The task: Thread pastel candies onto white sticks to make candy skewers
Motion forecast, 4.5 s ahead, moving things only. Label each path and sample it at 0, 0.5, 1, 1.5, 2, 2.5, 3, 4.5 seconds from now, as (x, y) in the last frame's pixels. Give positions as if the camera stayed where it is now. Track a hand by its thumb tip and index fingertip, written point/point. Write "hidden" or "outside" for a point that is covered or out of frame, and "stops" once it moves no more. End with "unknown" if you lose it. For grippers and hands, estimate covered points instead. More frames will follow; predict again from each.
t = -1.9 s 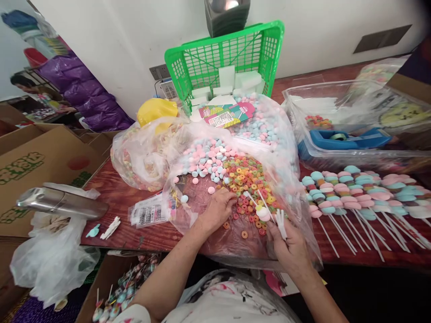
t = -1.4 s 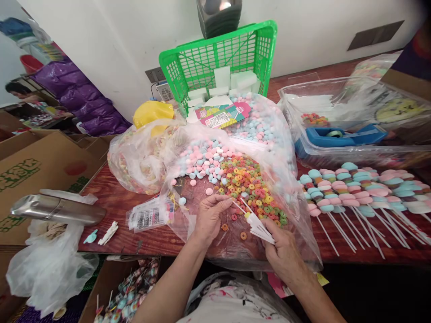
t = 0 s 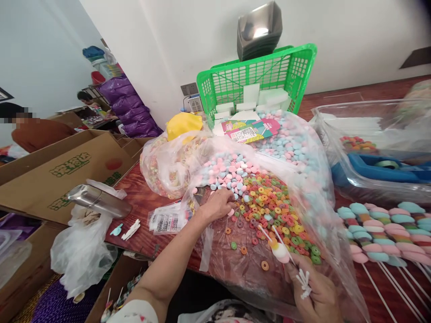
bundle of white sticks: (304, 283) (299, 286) (296, 290) (293, 296) (293, 297) (291, 297) (288, 301) (292, 283)
candy skewer with yellow rings: (279, 250) (276, 251) (274, 253) (271, 256) (271, 257) (268, 257) (266, 259) (274, 251)
blue pastel candy: hidden hidden hidden (233, 206) (230, 205) (230, 205) (224, 210) (253, 221)
left hand: (233, 204)/(233, 206) (230, 210)/(232, 213) (235, 197)/(237, 198) (231, 205)/(231, 203) (225, 208)/(229, 212) (225, 202)/(230, 201) (221, 205)/(226, 208) (256, 228)/(251, 216)
right hand: (290, 274)/(283, 257) (295, 277)/(280, 258) (290, 276)/(277, 261) (284, 275)/(274, 262) (284, 277)/(274, 264) (281, 277)/(271, 263) (278, 276)/(269, 264) (299, 283)/(279, 263)

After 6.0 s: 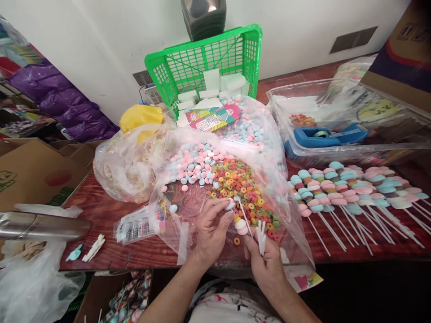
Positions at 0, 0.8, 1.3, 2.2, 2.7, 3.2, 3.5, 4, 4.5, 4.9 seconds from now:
bundle of white sticks: (261, 237) (268, 228) (279, 230) (271, 238) (265, 241) (260, 243) (258, 241) (288, 233) (295, 237) (290, 237)
candy skewer with yellow rings: (240, 223) (239, 222) (247, 219) (242, 221) (240, 224) (238, 225) (237, 224) (257, 212) (262, 214) (260, 215)
blue pastel candy: (230, 205) (235, 216) (244, 213) (240, 217) (236, 220) (234, 222) (233, 220) (254, 208) stops
pink pastel candy: hidden hidden hidden (198, 197) (208, 203) stops
left hand: (229, 212)/(230, 201) (232, 210)/(235, 203) (218, 208)/(224, 199) (200, 200)/(205, 197) (189, 188)/(191, 189) (203, 203)/(209, 198) (210, 205)/(211, 199) (225, 220)/(226, 222) (217, 217)/(222, 220) (213, 230)/(218, 236)
right hand: (247, 240)/(245, 248) (246, 232)/(243, 243) (251, 236)/(256, 252) (250, 240)/(247, 244) (250, 242)/(244, 240) (251, 245)/(243, 241) (251, 243)/(243, 241) (267, 231)/(266, 241) (272, 234)/(273, 245) (271, 234)/(265, 234)

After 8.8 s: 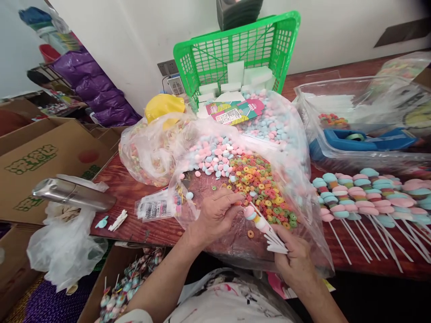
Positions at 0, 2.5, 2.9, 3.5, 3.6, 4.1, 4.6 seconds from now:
bundle of white sticks: (275, 240) hidden (280, 249) (280, 244) (278, 243) (286, 245) (278, 239)
blue pastel candy: hidden (227, 197) (242, 192) (241, 202) (238, 202) (232, 195) (238, 196)
left hand: (242, 207)/(246, 201) (226, 201)/(233, 198) (247, 195)/(244, 187) (243, 206)/(244, 196) (240, 204)/(239, 194) (237, 202)/(232, 189) (241, 203)/(236, 192)

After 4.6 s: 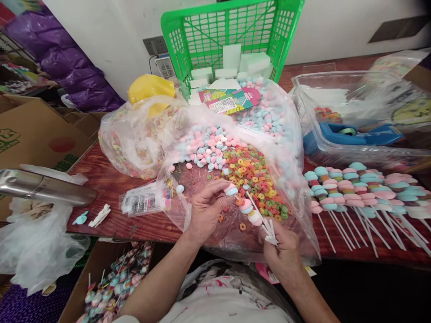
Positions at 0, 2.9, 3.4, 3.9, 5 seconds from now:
bundle of white sticks: (270, 232) hidden (258, 220) (261, 226) (262, 226)
candy skewer with pink and blue base: hidden hidden (237, 200) (242, 202) (246, 205)
pink pastel candy: hidden hidden (210, 170) (228, 181) (237, 189)
left hand: (234, 198)/(230, 185) (204, 166)/(209, 168) (213, 174)/(215, 169) (230, 188)/(225, 176) (239, 195)/(250, 184)

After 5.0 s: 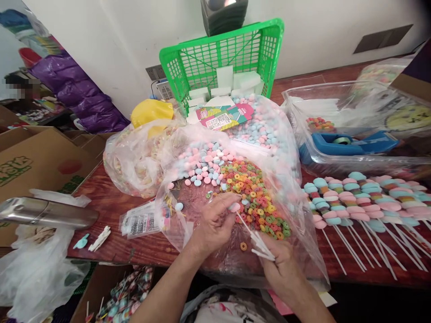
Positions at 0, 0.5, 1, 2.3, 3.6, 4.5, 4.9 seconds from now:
bundle of white sticks: (263, 248) (282, 247) (301, 234) (252, 248) (256, 250) (273, 240) (262, 249)
candy skewer with pink and blue base: (245, 224) (250, 223) (269, 215) (240, 229) (244, 229) (255, 221) (247, 225)
pink pastel candy: (234, 207) (253, 214) (270, 220) (243, 232) (248, 233) (260, 226) (251, 229)
left hand: (237, 214)/(247, 203) (250, 240)/(271, 226) (220, 213)/(223, 215) (220, 208)/(217, 202) (218, 213)/(211, 199) (214, 206)/(215, 199) (206, 193)/(209, 193)
right hand: (260, 247)/(241, 243) (260, 247)/(251, 250) (267, 229)/(263, 231) (259, 248)/(238, 233) (263, 252)/(241, 231) (269, 243)/(251, 228) (263, 243)/(244, 227)

